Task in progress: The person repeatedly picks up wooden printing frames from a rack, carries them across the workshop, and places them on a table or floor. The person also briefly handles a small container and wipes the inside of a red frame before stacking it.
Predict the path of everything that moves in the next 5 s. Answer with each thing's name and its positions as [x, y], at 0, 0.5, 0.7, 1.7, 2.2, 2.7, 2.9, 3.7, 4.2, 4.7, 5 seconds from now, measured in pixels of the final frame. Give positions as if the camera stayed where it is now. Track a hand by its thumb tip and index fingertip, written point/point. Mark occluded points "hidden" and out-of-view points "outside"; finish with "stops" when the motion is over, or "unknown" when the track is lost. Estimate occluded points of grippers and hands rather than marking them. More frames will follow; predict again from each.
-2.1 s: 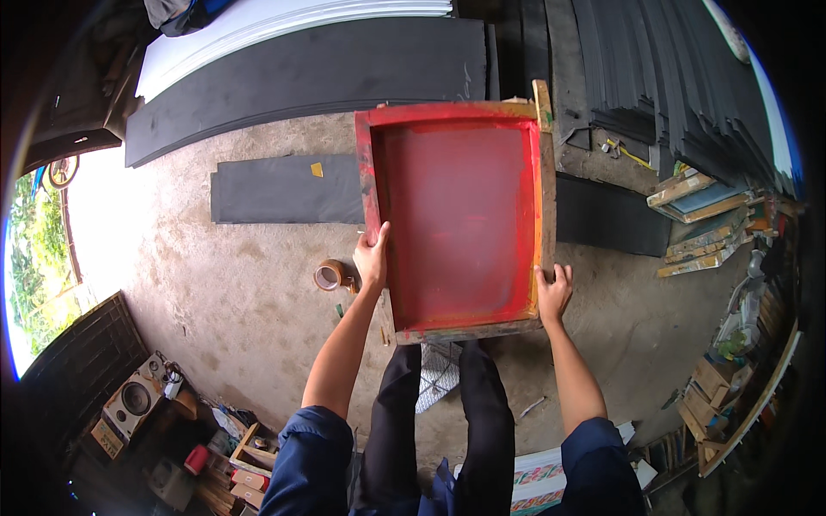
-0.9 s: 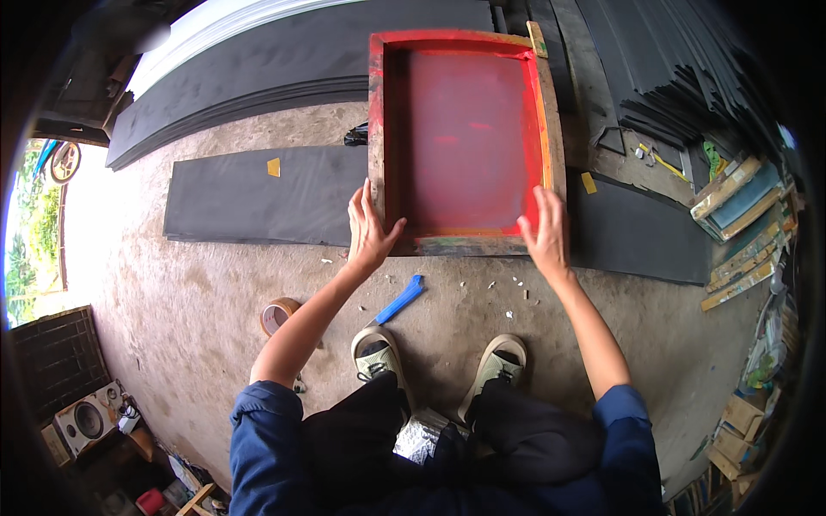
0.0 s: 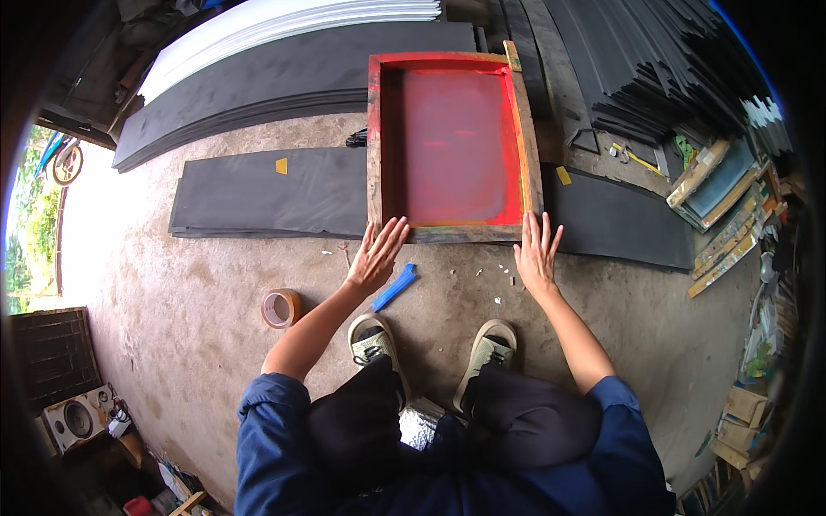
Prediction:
roll of brown tape: [280, 308] [280, 308] [280, 308] [281, 306] [305, 203] [460, 159] [473, 143] [488, 205] [496, 235] [518, 223] [374, 257]
left hand: [393, 259]/[410, 226] [353, 275]/[352, 239] [317, 297]/[302, 275] [306, 315]/[294, 305] [317, 249]/[313, 232] [450, 223]/[460, 194] [459, 205]/[472, 184] [483, 234]/[478, 209] [488, 237]/[482, 216] [523, 222]/[503, 200] [397, 251]/[379, 231]
right hand: [513, 248]/[522, 213] [536, 241]/[546, 206] [487, 217]/[482, 200] [346, 294]/[343, 290] [345, 176]/[341, 180] [531, 180]/[522, 149] [544, 187]/[541, 154] [522, 204]/[523, 190] [526, 211]/[531, 202] [544, 193]/[546, 192] [557, 204]/[558, 206]

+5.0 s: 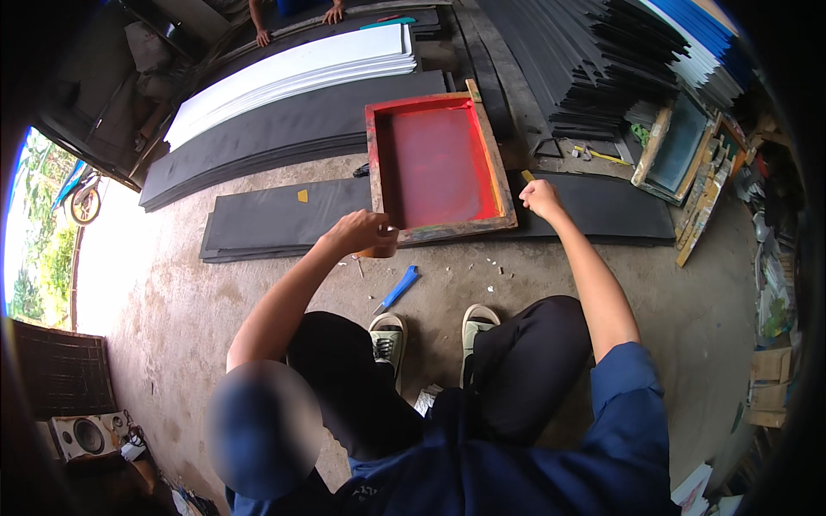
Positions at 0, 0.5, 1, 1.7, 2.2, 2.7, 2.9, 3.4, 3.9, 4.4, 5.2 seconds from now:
red wooden screen printing frame: [436, 163] [436, 163] [436, 163] [436, 163] [436, 163] [436, 163] [436, 163] [436, 163] [427, 164] [425, 159] [429, 85]
roll of brown tape: [377, 241] [347, 289] stops
left hand: [394, 239]/[380, 229] [362, 299]/[351, 290] [397, 256]/[399, 237] [456, 239]/[459, 227] [459, 235]/[459, 225] [493, 226]/[494, 221] [499, 231]/[499, 227] [415, 228]/[417, 208] [385, 211]/[362, 185] [377, 201]/[356, 188] [346, 136]/[324, 130]
right hand: [518, 196]/[519, 198] [476, 240]/[478, 221] [472, 244]/[475, 226] [513, 218]/[516, 211] [503, 226]/[513, 208] [506, 226]/[516, 212] [508, 227]/[518, 212] [508, 224]/[518, 211] [504, 204]/[514, 190] [497, 175]/[517, 163] [542, 108]/[571, 93]

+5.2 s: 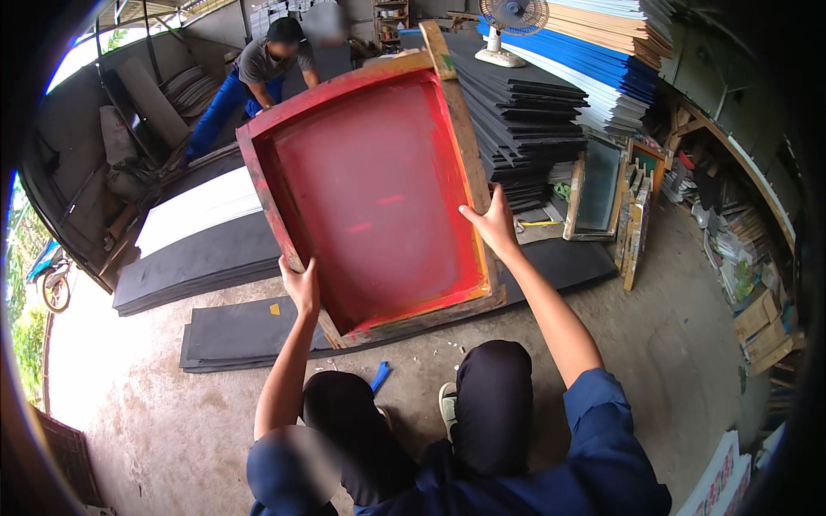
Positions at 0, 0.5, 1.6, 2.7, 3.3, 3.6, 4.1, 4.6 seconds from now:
red wooden screen printing frame: [376, 204] [391, 246] outside [800, 273] hidden hidden hidden hidden
left hand: [313, 254]/[293, 250] [334, 252]/[320, 262] outside/[179, 8] unknown
right hand: [466, 206]/[488, 186] [450, 214]/[463, 211] outside unknown

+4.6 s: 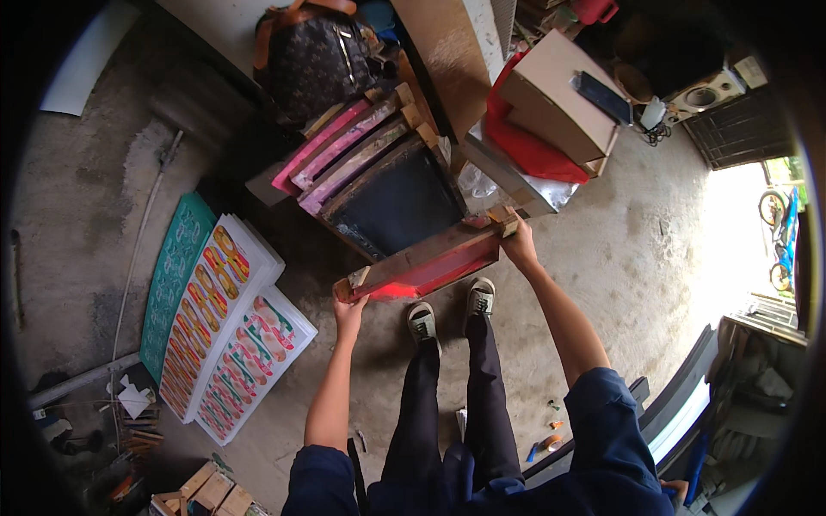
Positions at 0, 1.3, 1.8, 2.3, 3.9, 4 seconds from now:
red wooden screen printing frame: [430, 262] [432, 234] stops
left hand: [366, 293]/[349, 279] [406, 282]/[382, 261] [418, 345]/[425, 320] [457, 429]/[470, 419] outside outside
right hand: [493, 233]/[501, 207] [496, 263]/[497, 252] [494, 473]/[497, 469] [342, 491]/[344, 488] outside outside

